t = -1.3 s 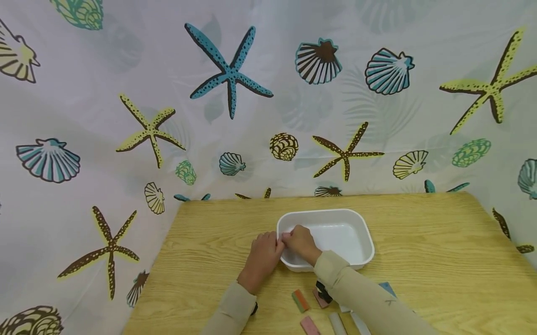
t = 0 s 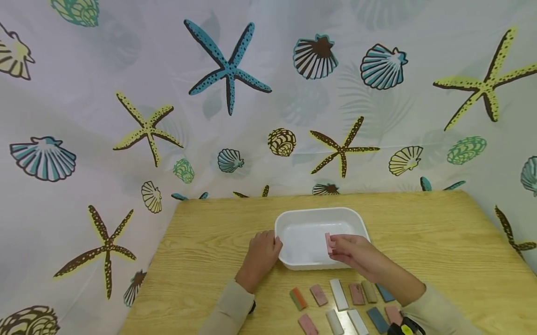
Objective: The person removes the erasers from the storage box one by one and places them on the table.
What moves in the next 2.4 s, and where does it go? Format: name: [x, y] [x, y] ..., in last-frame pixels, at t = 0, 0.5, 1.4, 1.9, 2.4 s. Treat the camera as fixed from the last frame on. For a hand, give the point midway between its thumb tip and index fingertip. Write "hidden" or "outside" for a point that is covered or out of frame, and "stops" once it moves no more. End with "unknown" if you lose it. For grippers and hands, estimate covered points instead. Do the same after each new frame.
pink eraser: [328, 244] [359, 259] [402, 287] stops
right hand: [330, 236] [358, 251] [398, 279] [396, 280] [391, 263]

